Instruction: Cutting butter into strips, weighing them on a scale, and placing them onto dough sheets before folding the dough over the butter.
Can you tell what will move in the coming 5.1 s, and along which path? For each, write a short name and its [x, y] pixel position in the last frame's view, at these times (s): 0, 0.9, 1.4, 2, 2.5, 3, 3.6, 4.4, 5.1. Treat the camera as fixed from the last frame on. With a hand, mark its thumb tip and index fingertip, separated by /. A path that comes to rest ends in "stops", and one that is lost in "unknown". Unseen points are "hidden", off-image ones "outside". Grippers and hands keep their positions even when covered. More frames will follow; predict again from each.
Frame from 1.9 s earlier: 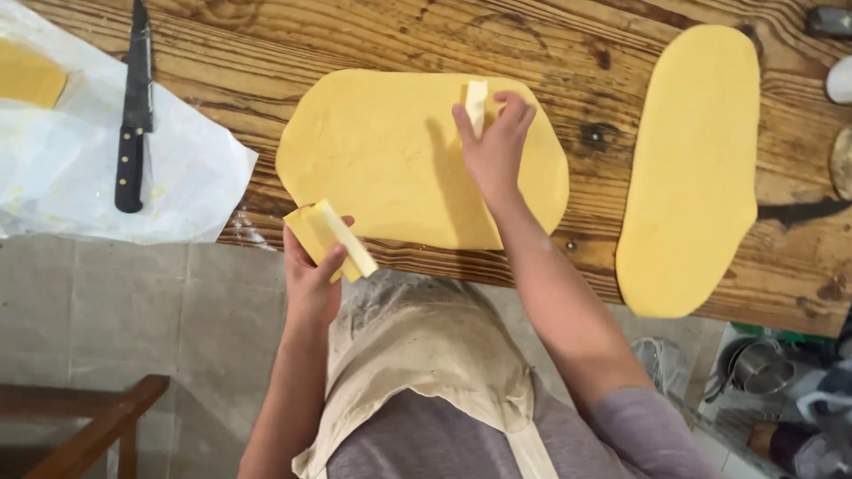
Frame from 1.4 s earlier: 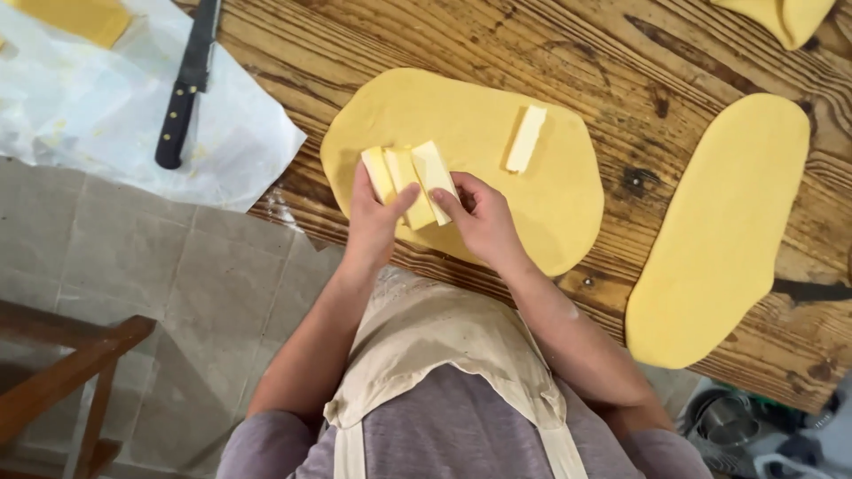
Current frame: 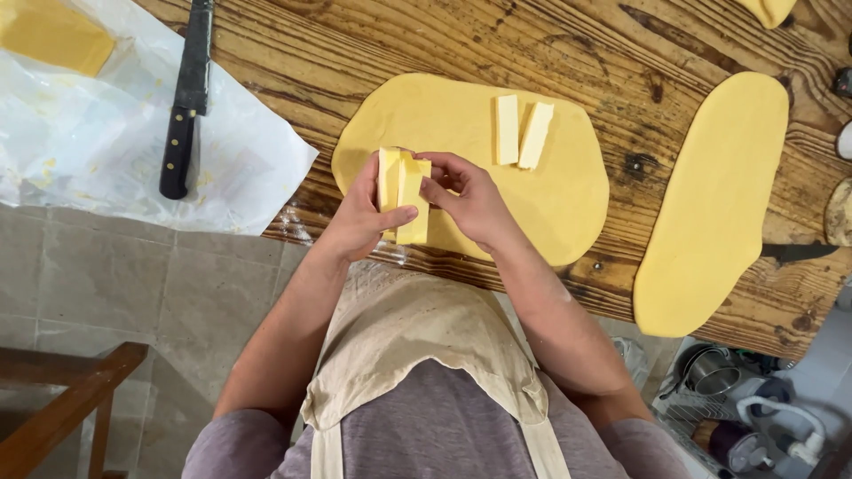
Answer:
pale butter strip: [415, 200] [470, 128] [468, 125] [468, 125] [468, 125] [468, 125] [468, 125] [474, 144] [481, 130]
pale butter strip: [402, 186] [375, 194] [439, 204] [508, 205] stops
pale butter strip: hidden [357, 187] [413, 200] [454, 223] [474, 226] [476, 210] [484, 204] stops
pale butter strip: [389, 186] [345, 174] [398, 187] [443, 215] [462, 223] [464, 215] [462, 201] stops
left hand: [416, 210]/[405, 150] [355, 175]/[366, 150] [413, 180]/[411, 161] [458, 206]/[457, 190] [476, 210]/[472, 192] [476, 197]/[473, 188] [473, 207]/[436, 163] [464, 171]/[511, 97] [487, 166]/[512, 82]
right hand: [421, 183]/[419, 156] [461, 114]/[483, 95] [437, 204]/[448, 180] [495, 208]/[510, 185] [463, 236]/[476, 190] [474, 223]/[491, 190] [486, 217]/[511, 192] [509, 177]/[512, 94] [537, 138]/[554, 93]

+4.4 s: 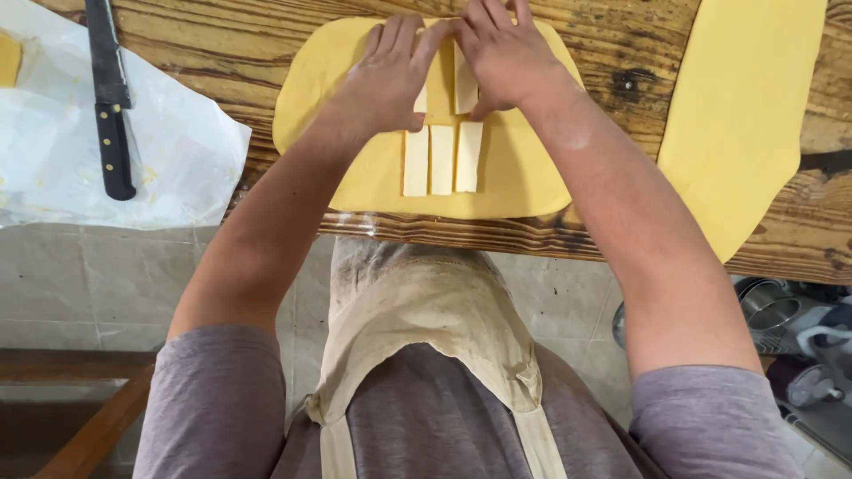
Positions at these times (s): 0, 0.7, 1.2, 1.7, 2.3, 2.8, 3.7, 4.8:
oval yellow dough sheet: [434, 117] [434, 117] [434, 117] [434, 117] [434, 117] [437, 111] [424, 117] [413, 114]
pale butter strip: [465, 80] [447, 70] stops
pale butter strip: [421, 90] [420, 72] [418, 65] stops
left hand: [415, 123]/[447, 26] [434, 113]/[440, 6] [388, 124]/[377, 83] [394, 157]/[382, 103] [310, 116]/[324, 89] [381, 189]/[368, 142] [475, 228]/[475, 199] [392, 184]/[381, 151]
right hand: [472, 122]/[458, 23] [484, 70]/[499, 11] [468, 78]/[495, 51] [505, 164]/[520, 121] [578, 145]/[569, 134] [562, 179]/[588, 148] [513, 100]/[520, 44] [432, 18]/outside

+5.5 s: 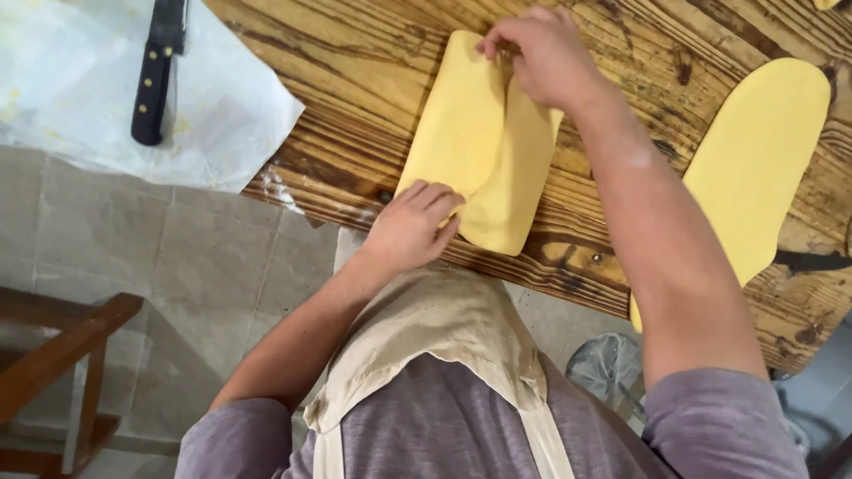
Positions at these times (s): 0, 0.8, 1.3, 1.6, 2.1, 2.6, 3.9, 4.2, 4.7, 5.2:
oval yellow dough sheet: [479, 144] [483, 147] [490, 129] [488, 136] [483, 148] [479, 145] outside stops
black-handled knife: [165, 35] [165, 35] [165, 35] [165, 35] [165, 35] [165, 35] [165, 35] [165, 35] [153, 27] [162, 10]
left hand: [455, 214]/[461, 200] [529, 15]/[524, 29] [519, 193]/[519, 123] [506, 103]/[504, 65] [517, 79]/[521, 40] [499, 86]/[450, 36] [356, 34]/outside [325, 271]/[315, 244] [200, 335]/[199, 320] outside
right hand: [508, 53]/[487, 53] [572, 87]/[560, 79] [487, 196]/[495, 160] [558, 138]/[560, 114] [528, 99]/[532, 66] [541, 81]/[572, 85] [453, 92]/[478, 53] [472, 212]/[487, 179] [133, 135]/[167, 79] [122, 98]/[156, 54]

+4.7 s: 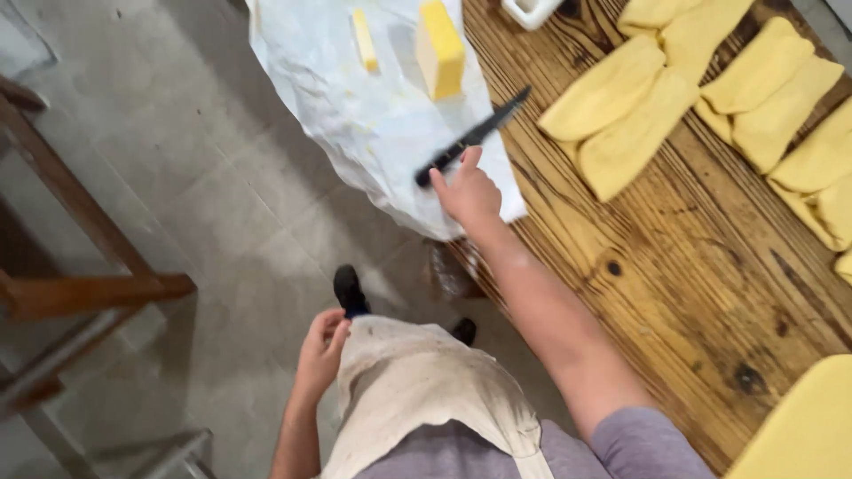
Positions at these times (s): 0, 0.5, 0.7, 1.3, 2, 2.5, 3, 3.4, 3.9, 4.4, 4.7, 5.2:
black-handled knife: [474, 136] [488, 132] [506, 141] [454, 87] [447, 98] [444, 123] [434, 132] [434, 124] [431, 106] [430, 97] [438, 67] [433, 36]
yellow butter block: [439, 49] [439, 49] [439, 49] [439, 49] [439, 49] [437, 70] [432, 41] [430, 36] [435, 32] [454, 15] outside outside
flat butter slab: hidden hidden hidden hidden hidden hidden hidden hidden [409, 40] [392, 32] outside outside
white butter wrapping paper: [386, 106] [386, 106] [386, 106] [386, 106] [394, 95] [394, 102] [386, 74] stops
left hand: [344, 327]/[345, 316] [163, 221]/[172, 217] [178, 144]/[188, 141] outside outside [441, 0]/outside [447, 16]/outside [433, 37]/[469, 3] [439, 36]/outside [439, 16]/outside outside outside
right hand: [434, 177]/[470, 161] [449, 157]/[481, 147] [481, 152]/[486, 162] [458, 95]/[474, 105] [449, 112]/[468, 122] [441, 134]/[458, 139] [435, 142]/[455, 143] [432, 135]/[453, 137] [432, 133]/[451, 134] [439, 145]/[446, 113] [440, 71]/[455, 71] [434, 17]/[454, 41]

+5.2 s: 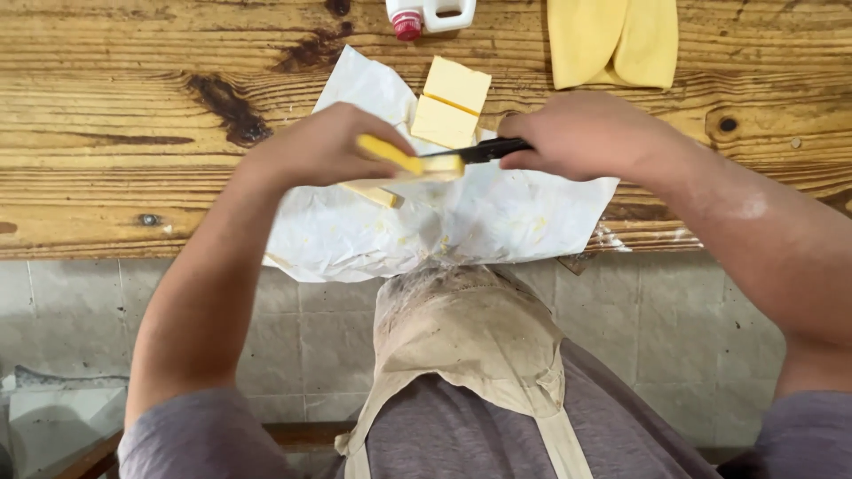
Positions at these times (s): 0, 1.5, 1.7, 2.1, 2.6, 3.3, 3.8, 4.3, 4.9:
black-handled knife: [473, 153] hidden hidden hidden [140, 357] outside outside outside outside
flat butter slab: [389, 153] outside outside outside outside hidden hidden hidden hidden
short thick butter piece: [442, 166] hidden hidden hidden [111, 354] outside outside outside outside
left hand: [394, 173]/[413, 150] outside outside outside outside outside outside outside outside

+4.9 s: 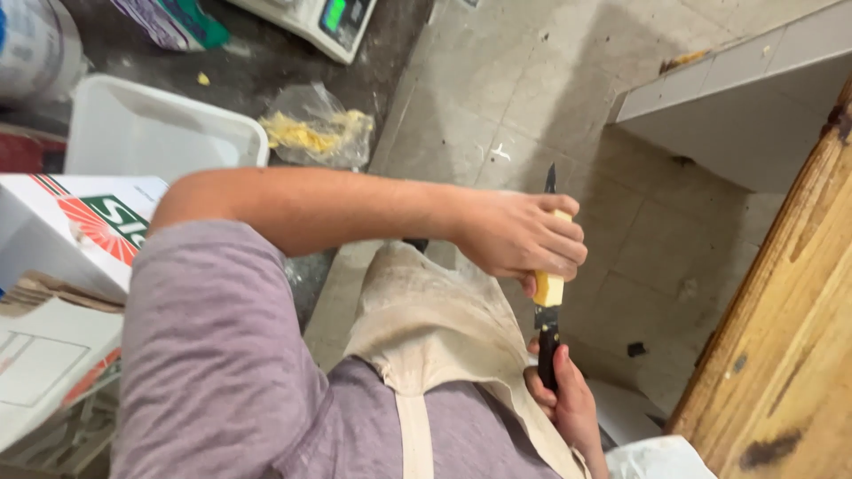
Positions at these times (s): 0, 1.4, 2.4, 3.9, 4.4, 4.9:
black-handled knife: [547, 295] [582, 332] outside hidden hidden hidden
thin butter stick: hidden hidden outside [321, 92] hidden hidden
right hand: [565, 344]/[526, 347] [568, 360]/[553, 357] outside unknown

